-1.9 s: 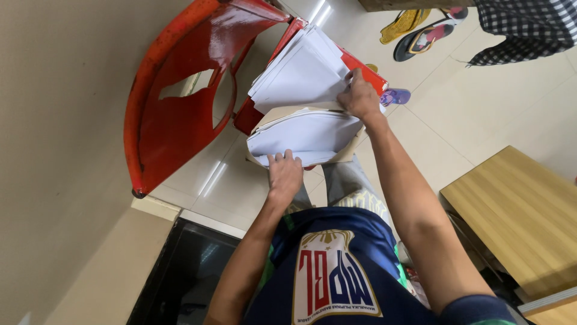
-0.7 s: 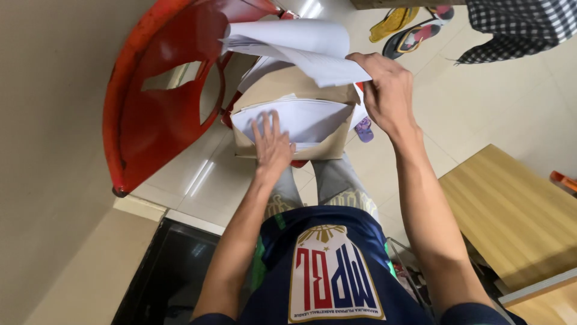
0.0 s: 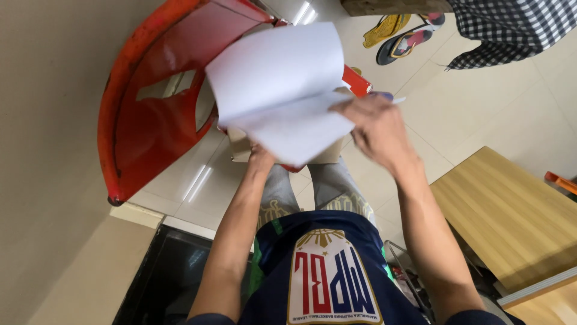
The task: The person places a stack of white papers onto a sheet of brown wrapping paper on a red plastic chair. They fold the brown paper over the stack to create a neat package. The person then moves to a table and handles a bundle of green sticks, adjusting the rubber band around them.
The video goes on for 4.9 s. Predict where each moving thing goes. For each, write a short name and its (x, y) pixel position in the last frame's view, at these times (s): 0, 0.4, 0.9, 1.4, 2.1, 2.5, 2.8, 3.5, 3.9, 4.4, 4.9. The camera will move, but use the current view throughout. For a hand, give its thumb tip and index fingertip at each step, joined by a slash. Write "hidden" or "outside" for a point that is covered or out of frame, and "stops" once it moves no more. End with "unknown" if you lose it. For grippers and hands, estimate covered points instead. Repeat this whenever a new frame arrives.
brown paper envelope: (288, 140) (324, 123) (291, 116) (293, 110) (291, 144) (295, 147) (293, 160) (290, 169) (288, 174) (289, 178) (290, 179)
sheaf of white printed papers: (288, 95) (283, 145) (300, 139) (291, 139) (281, 87) (288, 116) (288, 128) (295, 139) (304, 149) (307, 152) (319, 172)
left hand: (293, 146)/(274, 107) (294, 144)/(276, 114) (290, 141)/(277, 121) (282, 144)/(278, 128) (287, 164)/(290, 149) (304, 162)/(292, 157) (306, 163)/(298, 143) (314, 176)/(314, 159) (322, 177)/(314, 160) (327, 176)/(318, 161) (336, 169)/(337, 152)
right hand: (358, 123)/(333, 109) (359, 163)/(331, 151) (334, 123)/(329, 108) (307, 123)/(310, 99) (331, 96)/(339, 91) (331, 119)/(330, 110) (334, 128)/(333, 121) (339, 136)/(335, 128) (343, 146)/(336, 140) (341, 151)/(333, 142) (342, 173)/(331, 166)

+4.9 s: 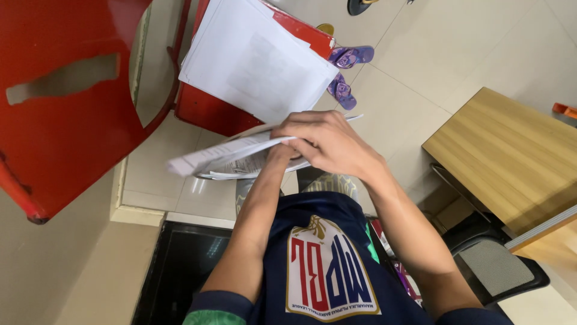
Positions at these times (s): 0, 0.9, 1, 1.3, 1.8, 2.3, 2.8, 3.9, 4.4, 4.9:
brown paper envelope: (266, 155) (270, 129) (268, 127) (268, 124) (269, 125) (269, 133) (271, 136) (265, 106) (258, 104) (254, 101)
sheaf of white printed papers: (261, 144) (268, 145) (270, 146) (273, 144) (275, 145) (262, 147) (265, 141) (264, 113) (256, 108) (243, 94)
left hand: (313, 137)/(311, 118) (303, 144)/(298, 127) (300, 144)/(295, 129) (289, 145)/(285, 129) (267, 135)/(268, 121) (265, 138)/(270, 121) (284, 142)/(280, 127) (301, 141)/(283, 135) (295, 146)/(287, 128) (282, 126)/(281, 110)
right hand: (287, 142)/(275, 136) (295, 157)/(269, 149) (297, 162)/(271, 155) (300, 159)/(271, 147) (294, 156)/(263, 139) (267, 158)/(249, 145) (260, 145)/(249, 137) (294, 68)/(298, 55) (288, 85)/(298, 33) (292, 61)/(296, 30)

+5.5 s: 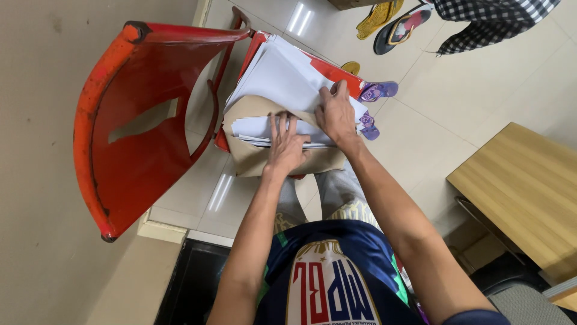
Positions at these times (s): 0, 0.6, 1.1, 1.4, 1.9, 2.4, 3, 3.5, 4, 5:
brown paper envelope: (284, 140) (286, 138) (290, 135) (288, 141) (293, 141) (304, 143) (303, 145) (301, 140) (304, 141) (297, 145)
sheaf of white papers: (288, 86) (287, 98) (323, 98) (336, 168) (294, 167) (299, 167) (292, 165) (302, 170) hidden hidden
sheaf of white papers: hidden (280, 95) (280, 95) (280, 95) (280, 95) (280, 95) (280, 95) (280, 95) (280, 95) (261, 101)
left hand: (308, 154)/(308, 139) (298, 148)/(302, 132) (294, 160)/(306, 151) (296, 166)/(309, 160) (296, 173)/(296, 168) (297, 181)/(298, 174) (294, 181)/(294, 173) (298, 178)/(299, 173) (298, 176)/(301, 171) (295, 174)/(297, 170)
right hand: (320, 109)/(323, 96) (320, 115)/(308, 100) (401, 117)/(372, 84) (392, 170)/(368, 128) (336, 157)/(312, 148) (314, 163)/(298, 156) (307, 166)/(299, 156) (319, 134)/(315, 135) (302, 107)/(315, 76) (312, 103)/(315, 93)

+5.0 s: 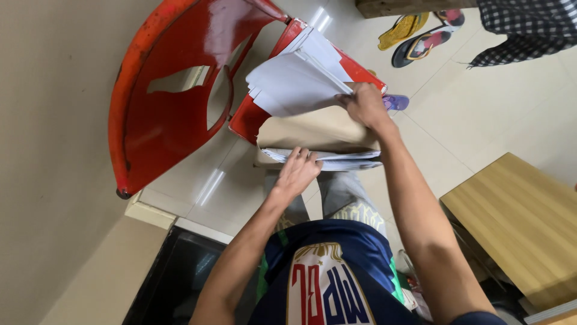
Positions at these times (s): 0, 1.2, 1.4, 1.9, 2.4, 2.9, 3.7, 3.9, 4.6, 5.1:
brown paper envelope: (316, 140) (321, 129) (329, 134) (333, 145) (331, 154) (327, 146) stops
sheaf of white papers: (302, 83) (346, 151) (340, 149) (326, 154) (327, 161) (333, 159) hidden hidden hidden hidden
thick stack of white papers: (317, 50) (317, 50) (317, 50) (317, 50) (317, 50) (317, 50) (302, 75) (296, 78) (294, 82) (295, 84)
left hand: (309, 168)/(312, 164) (310, 162)/(317, 156) (313, 166)/(316, 163) (313, 174)/(315, 171) (317, 176)/(317, 173) stops
right hand: (339, 99)/(342, 90) (380, 145)/(359, 125) (356, 147)/(337, 130) (332, 156)/(330, 146) (329, 165)/(330, 158) (355, 85)/(360, 90) (320, 100)/(345, 80) (318, 103)/(342, 81) (323, 104)/(339, 86) (322, 109)/(331, 97)

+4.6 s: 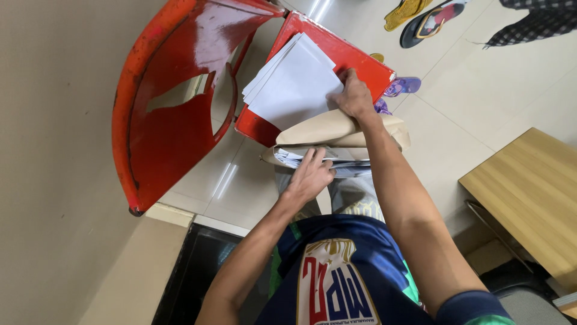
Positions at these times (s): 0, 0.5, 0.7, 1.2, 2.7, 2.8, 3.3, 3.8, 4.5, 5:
brown paper envelope: (334, 143) (334, 141) (328, 139) (327, 127) (325, 139) (325, 141) (323, 140) (326, 140) (326, 142) (331, 169)
thick stack of white papers: (295, 83) (295, 87) (300, 86) (370, 82) (335, 132) (335, 131) (330, 152) (333, 161) (353, 202) (352, 219)
left hand: (327, 175)/(328, 171) (326, 174)/(327, 171) (327, 170)/(329, 167) (323, 140)/(327, 142) (321, 159)/(323, 155) (322, 161)/(323, 156) (319, 174)/(321, 167) (316, 180)/(317, 176) (311, 175)/(309, 169) (314, 209)/(318, 204)
right hand: (329, 97)/(344, 76) (327, 103)/(337, 90) (336, 92)/(344, 90) (414, 82)/(412, 56) (337, 122)/(332, 115) (334, 123)/(330, 114) (329, 146)/(322, 142) (321, 162)/(314, 155) (320, 187)/(317, 181) (326, 187)/(324, 182)

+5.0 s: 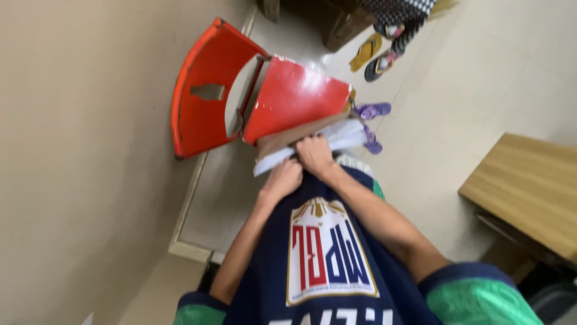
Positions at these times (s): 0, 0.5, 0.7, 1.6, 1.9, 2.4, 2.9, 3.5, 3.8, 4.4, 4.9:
brown paper envelope: (305, 138) (307, 135) (303, 137) (310, 134) (311, 130) (308, 123) (305, 104) (302, 100) (300, 94) stops
thick stack of white papers: (311, 146) (314, 142) (316, 145) (331, 148) (326, 135) (318, 126) (307, 104) (300, 85) (298, 80) (298, 83) (296, 85)
left hand: (297, 170)/(300, 167) (344, 134)/(341, 120) (352, 130)/(346, 122) (340, 126)/(333, 123) (336, 123)/(332, 112) (298, 131)/(295, 117) (284, 101)/(285, 95) (276, 81)/(277, 78) (289, 93)/(286, 79) (304, 95)/(300, 80) (304, 94)/(300, 85)
right hand: (302, 150)/(301, 148) (297, 149)/(296, 137) (295, 152)/(293, 138) (304, 151)/(305, 138) (300, 134)/(297, 127) (307, 125)/(307, 119) (322, 99)/(337, 93) (326, 81)/(329, 75) (336, 74)/(333, 66) (332, 74)/(327, 68) (330, 73)/(326, 72)

